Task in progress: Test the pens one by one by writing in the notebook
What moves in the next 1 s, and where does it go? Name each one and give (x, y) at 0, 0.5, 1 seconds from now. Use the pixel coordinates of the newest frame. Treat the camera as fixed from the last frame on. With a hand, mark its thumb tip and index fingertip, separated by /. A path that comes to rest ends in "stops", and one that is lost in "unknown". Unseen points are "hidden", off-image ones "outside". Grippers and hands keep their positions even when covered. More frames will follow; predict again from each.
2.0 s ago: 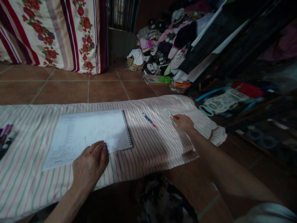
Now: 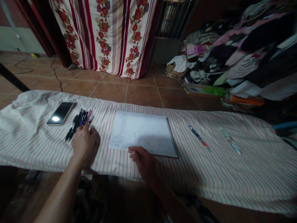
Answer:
black and white pen: (89, 125) (96, 128) hidden
left hand: (94, 128)/(90, 125) (96, 131)/(92, 131) unknown
right hand: (133, 152)/(129, 151) (136, 150)/(131, 149) (142, 143)/(136, 142)

